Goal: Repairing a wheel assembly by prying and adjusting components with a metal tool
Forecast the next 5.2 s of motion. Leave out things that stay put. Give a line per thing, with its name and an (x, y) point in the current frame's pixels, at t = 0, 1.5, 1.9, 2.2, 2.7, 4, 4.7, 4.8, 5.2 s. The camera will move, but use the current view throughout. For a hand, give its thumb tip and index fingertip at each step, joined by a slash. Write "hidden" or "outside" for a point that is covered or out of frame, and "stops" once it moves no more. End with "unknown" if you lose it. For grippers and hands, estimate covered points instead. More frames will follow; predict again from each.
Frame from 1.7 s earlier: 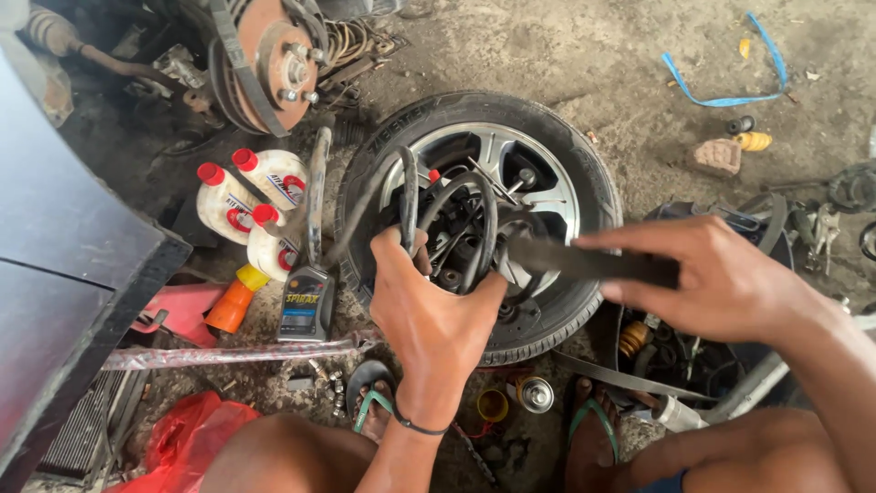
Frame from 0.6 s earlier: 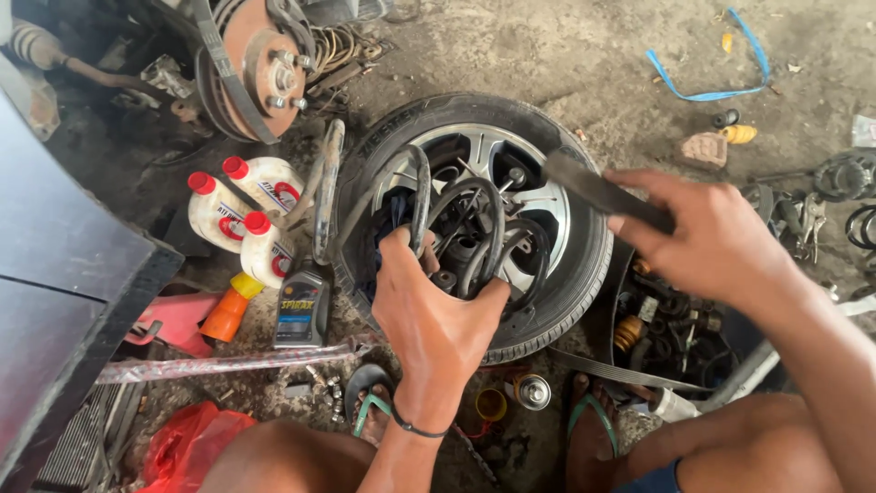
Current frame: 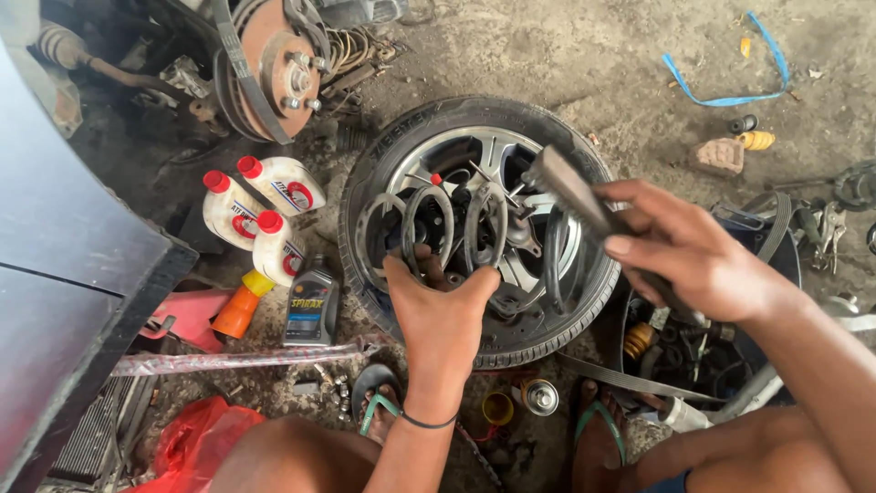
black coil spring: (463, 240) (518, 281) (516, 274) (518, 275) (511, 274) (494, 278) (485, 272) (486, 274) (479, 272)
wire brush: (609, 230) (597, 243) (592, 237) (587, 232) (607, 238) (561, 255) (540, 284) (514, 297) (562, 223)
left hand: (486, 275)/(436, 265) (488, 264)/(496, 273) (473, 258)/(481, 267) (467, 228)/(455, 236) (483, 253)/(472, 220) (463, 229)/(467, 225) (449, 224)/(461, 212) (447, 222)/(454, 217) (431, 222)/(450, 208)
right hand: (611, 249)/(585, 204) (553, 253)/(558, 250) (551, 248)/(557, 243) (547, 245)/(556, 239) (576, 242)/(573, 245) (564, 267)/(553, 245) (557, 301)/(532, 268) (533, 311)/(509, 278) (582, 241)/(556, 194)

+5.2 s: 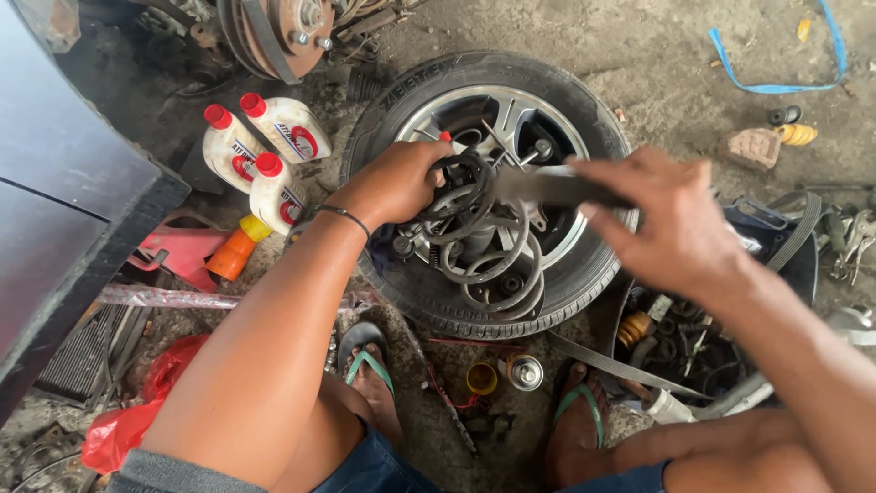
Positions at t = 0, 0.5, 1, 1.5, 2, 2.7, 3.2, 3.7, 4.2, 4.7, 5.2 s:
black coil spring: (480, 236) (486, 233) (485, 232) (486, 231) (487, 231) (489, 230) (490, 231) (495, 231) (514, 231) (498, 232) (498, 225)
wire brush: (575, 189) (577, 180) (562, 189) (565, 174) (535, 212) (510, 232) (513, 235) (541, 243) (579, 225) (605, 219) (610, 177)
left hand: (436, 177)/(459, 165) (442, 170)/(453, 172) (436, 170)/(448, 168) (445, 170)/(451, 168) (445, 171)/(451, 171) (448, 165)/(453, 170) (449, 170)/(457, 168) (443, 175)/(448, 182) (478, 185)/(474, 180) (454, 181)/(452, 182) (504, 135)/(463, 198)
right hand: (594, 211)/(573, 156) (574, 211)/(578, 170) (567, 208)/(567, 171) (565, 203)/(574, 160) (542, 232)/(537, 202) (526, 248)/(515, 207) (526, 248)/(520, 215) (551, 260)/(548, 228) (593, 240)/(590, 215) (618, 237)/(615, 200) (618, 202)/(621, 171)

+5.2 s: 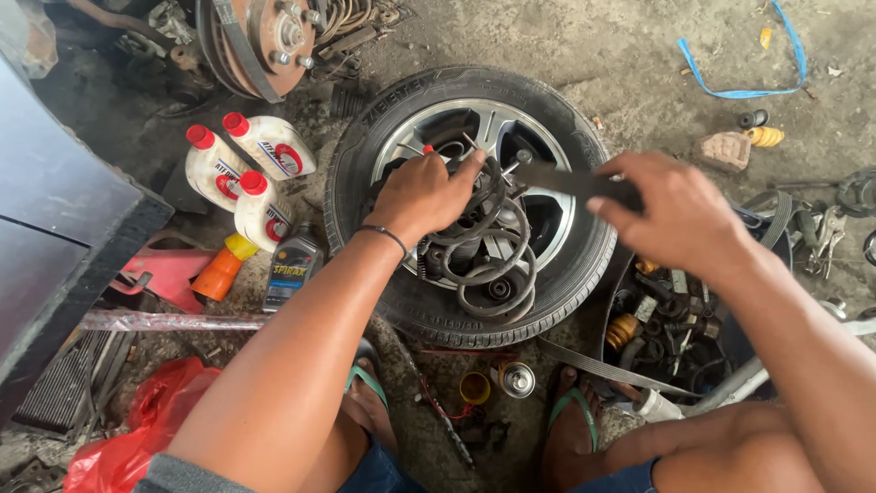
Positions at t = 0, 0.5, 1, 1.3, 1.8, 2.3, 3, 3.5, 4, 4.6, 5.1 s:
black coil spring: (482, 237) (484, 244) (507, 257) (500, 256) (489, 256) (483, 258) (483, 264) stops
wire brush: (589, 186) (586, 224) (550, 232) (561, 245) (552, 241) (537, 248) (540, 240) (524, 252) (519, 257) (563, 220) (522, 275)
left hand: (484, 149)/(447, 211) (494, 208)/(468, 162) (527, 158)/(506, 197) (514, 165)/(513, 180) (482, 180)/(497, 176) (462, 194)/(494, 184) (460, 203)/(512, 191) (453, 207)/(513, 195) (448, 209)/(513, 194) (459, 211)/(521, 198) (465, 215)/(524, 197)
right hand: (597, 210)/(599, 180) (600, 242)/(596, 217) (566, 251)/(560, 215) (573, 268)/(571, 231) (560, 251)/(570, 229) (543, 259)/(555, 226) (545, 248)/(555, 225) (531, 259)/(545, 232) (526, 267)/(534, 235) (564, 217)/(588, 225) (527, 280)/(539, 247)

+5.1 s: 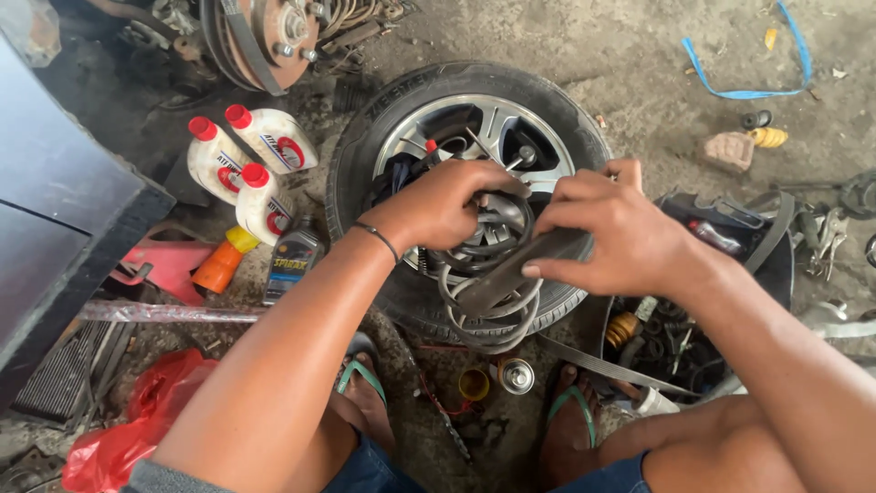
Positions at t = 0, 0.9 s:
wire brush: (524, 270) (589, 225)
right hand: (529, 275)/(542, 243) (591, 234)/(604, 207)

